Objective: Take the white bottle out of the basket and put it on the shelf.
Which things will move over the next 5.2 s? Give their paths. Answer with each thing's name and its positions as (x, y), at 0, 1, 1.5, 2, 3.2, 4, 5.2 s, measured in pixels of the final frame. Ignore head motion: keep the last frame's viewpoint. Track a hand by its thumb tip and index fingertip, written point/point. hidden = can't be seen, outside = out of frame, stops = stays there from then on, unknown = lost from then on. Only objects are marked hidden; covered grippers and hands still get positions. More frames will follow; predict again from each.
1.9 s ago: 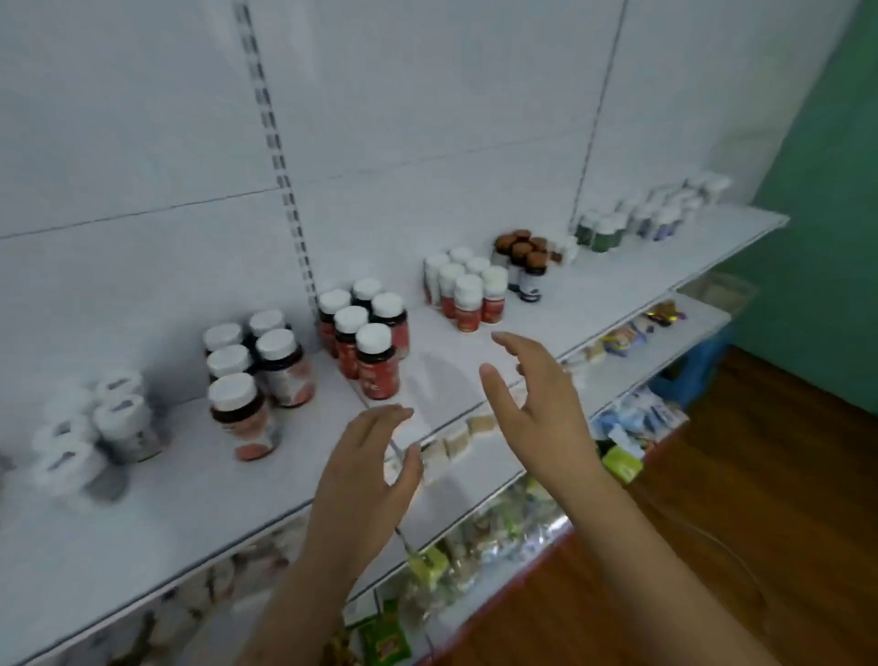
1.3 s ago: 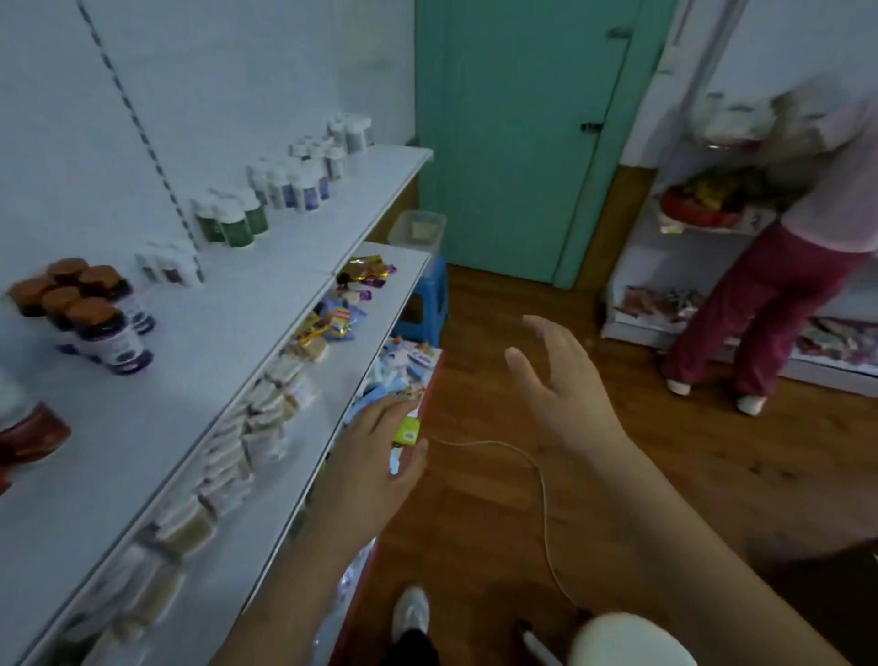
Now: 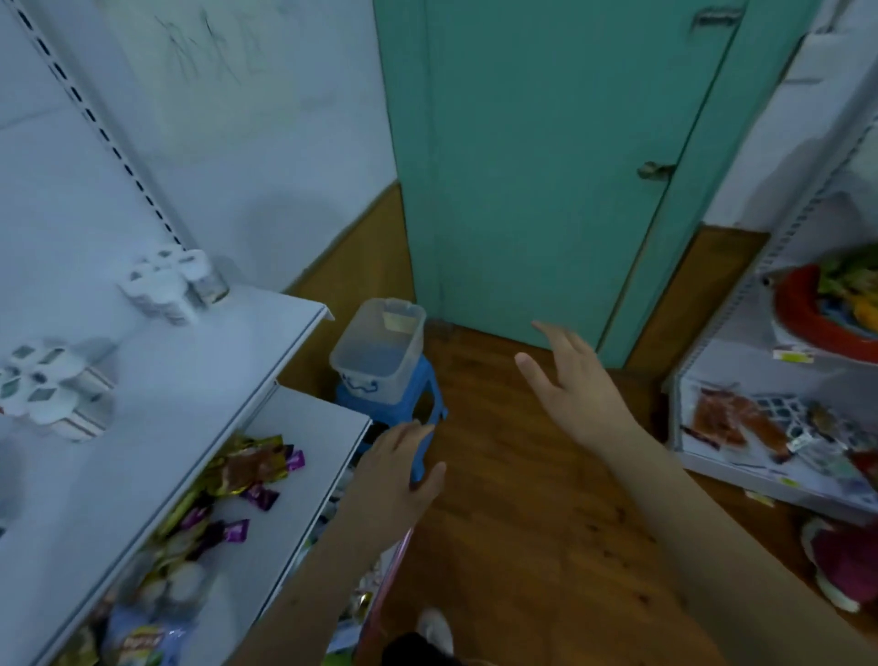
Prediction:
small white bottle with dark red label: hidden (356, 377) (356, 377) (354, 380) (334, 281) (320, 356) outside
small white bottle with yellow label: hidden (408, 347) (408, 347) (407, 353) (341, 254) (274, 245) outside
left hand: (448, 461)/(430, 419) (399, 255)/(386, 263) (378, 317)/(364, 326) (372, 373)/(353, 377) (340, 276)/(320, 272) (342, 339)/(322, 350) outside
right hand: (520, 352)/(536, 319) (392, 199)/(393, 197) (386, 289)/(382, 293) (411, 356)/(401, 355) (344, 265)/(336, 259) (267, 260)/(245, 270) outside

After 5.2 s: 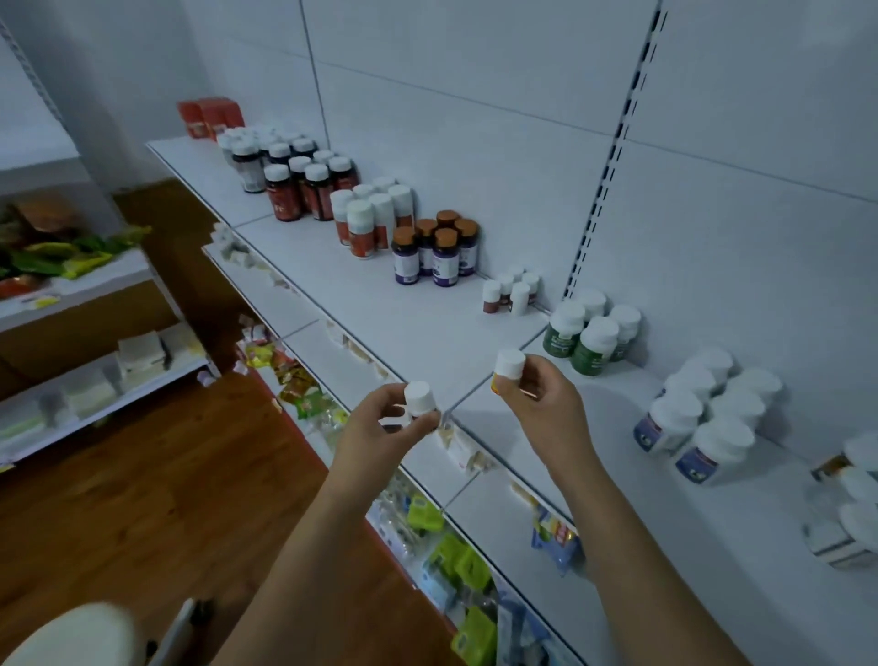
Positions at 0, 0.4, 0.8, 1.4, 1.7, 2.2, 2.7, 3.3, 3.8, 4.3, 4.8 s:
small white bottle with dark red label: (420, 404) (455, 343) (482, 332) (505, 308) (506, 311) (506, 311) hidden hidden hidden hidden hidden
small white bottle with yellow label: (508, 371) (495, 333) (503, 336) (504, 337) (459, 304) (295, 252) (160, 200) (174, 155) (197, 143) (210, 149) (222, 141)
left hand: (436, 412)/(421, 390) (456, 349)/(458, 328) (473, 334)/(481, 313) (487, 320)/(502, 286) (408, 332)/(418, 305) (261, 294)/(265, 274) (135, 244)/(139, 225) (140, 191)/(144, 180) (165, 151)/(176, 148) (202, 151)/(219, 151) (212, 141)/(237, 141)
right hand: (500, 373)/(507, 376) (490, 344)/(497, 335) (495, 346)/(507, 344) (494, 341)/(510, 340) (447, 314)/(463, 304) (286, 262)/(297, 252) (151, 208)/(161, 199) (167, 159)/(175, 156) (193, 148)/(198, 144) (206, 164)/(219, 158) (208, 159)/(226, 156)

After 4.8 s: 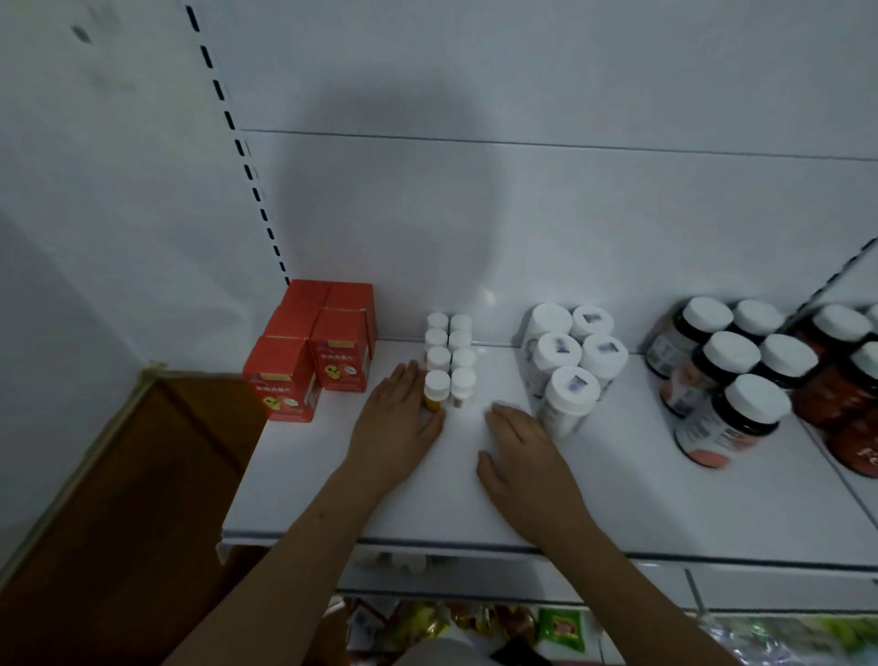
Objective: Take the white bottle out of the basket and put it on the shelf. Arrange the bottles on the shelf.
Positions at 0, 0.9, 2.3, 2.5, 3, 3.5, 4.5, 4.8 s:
left hand: (442, 408)/(423, 365) (465, 396)/(445, 326) (466, 396)/(448, 333) (469, 399)/(453, 332) (487, 406)/(458, 350) (604, 431)/(538, 362) (750, 468)/(681, 390) (762, 461)/(696, 395)
right hand: (485, 453)/(488, 417) (451, 409)/(479, 352) (444, 416)/(480, 361) (445, 416)/(480, 363) (553, 471)/(550, 449) (607, 456)/(607, 416) (777, 457)/(790, 415) (784, 458)/(773, 429)

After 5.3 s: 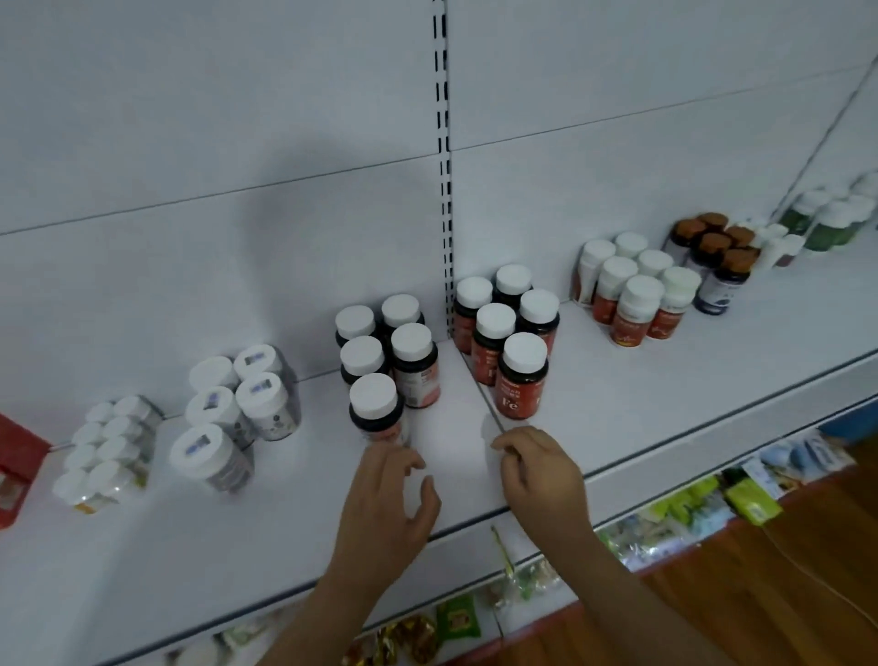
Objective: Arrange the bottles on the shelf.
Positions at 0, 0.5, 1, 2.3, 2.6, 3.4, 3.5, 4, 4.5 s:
left hand: (428, 475)/(420, 463) (543, 411)/(481, 359) (548, 393)/(503, 359) (657, 340)/(615, 315) (651, 343)/(611, 315) (750, 345)/(734, 325) (753, 331)/(723, 302) (729, 308)/(710, 300) (820, 290)/(800, 289)
right hand: (511, 452)/(496, 448) (562, 375)/(576, 335) (537, 363)/(539, 346) (662, 335)/(660, 308) (660, 332)/(657, 298) (789, 305)/(785, 287) (780, 293)/(777, 275) (735, 284)/(726, 270) (833, 249)/(825, 241)

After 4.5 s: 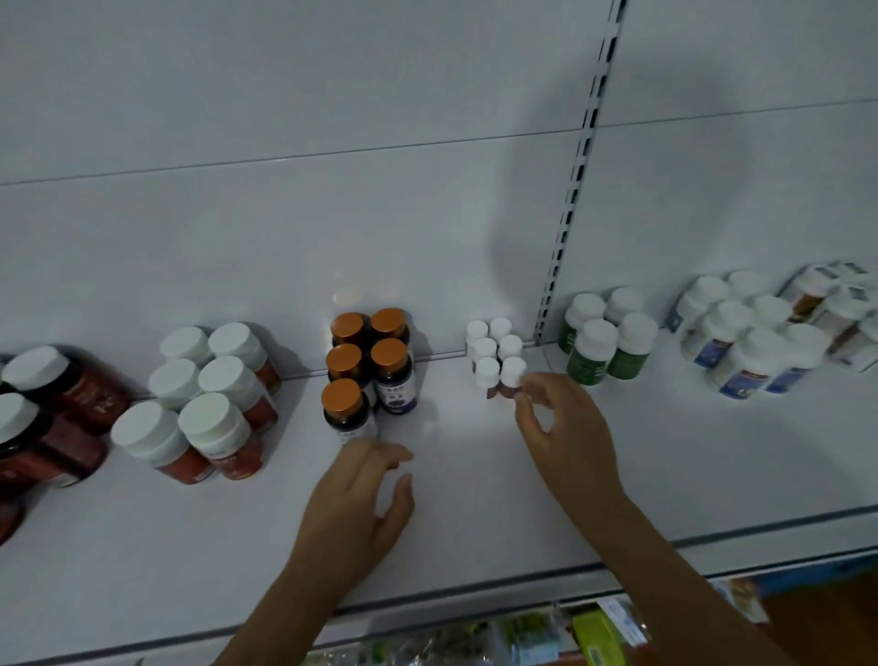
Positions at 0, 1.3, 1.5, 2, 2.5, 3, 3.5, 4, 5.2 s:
left hand: (405, 473)/(406, 458) (494, 374)/(479, 329) (497, 376)/(477, 332) (478, 420)/(480, 378) (598, 426)/(584, 373) (600, 391)/(593, 356) (592, 383)/(584, 346) (593, 387)/(576, 349) (751, 394)/(676, 351)
right hand: (521, 397)/(523, 381) (500, 386)/(516, 341) (500, 385)/(516, 340) (546, 428)/(560, 390) (664, 428)/(678, 394) (626, 369)/(624, 346) (625, 379)/(629, 353) (620, 380)/(628, 358) (772, 396)/(756, 356)

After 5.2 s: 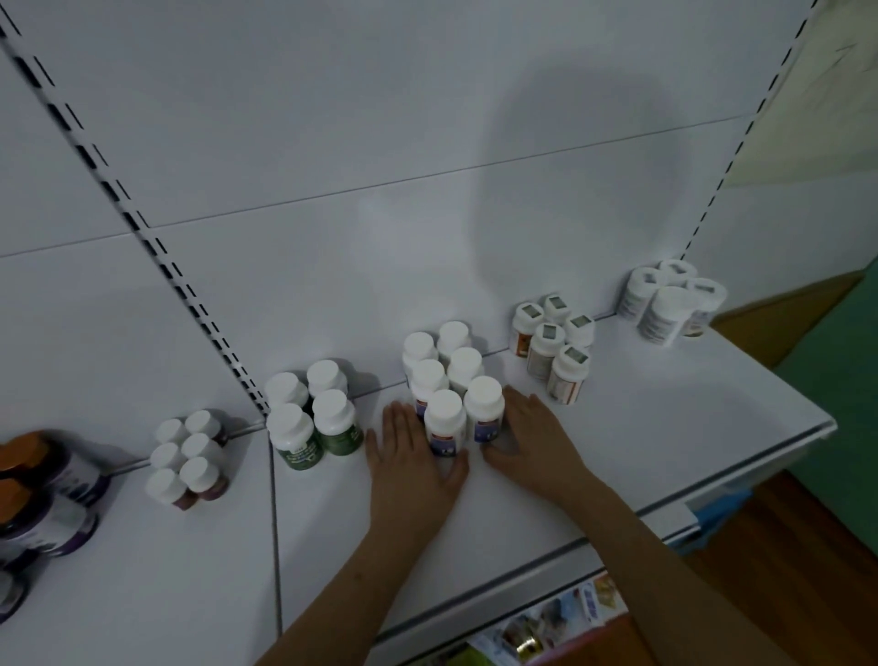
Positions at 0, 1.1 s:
right hand: (482, 447)/(486, 400) (572, 433)/(576, 405)

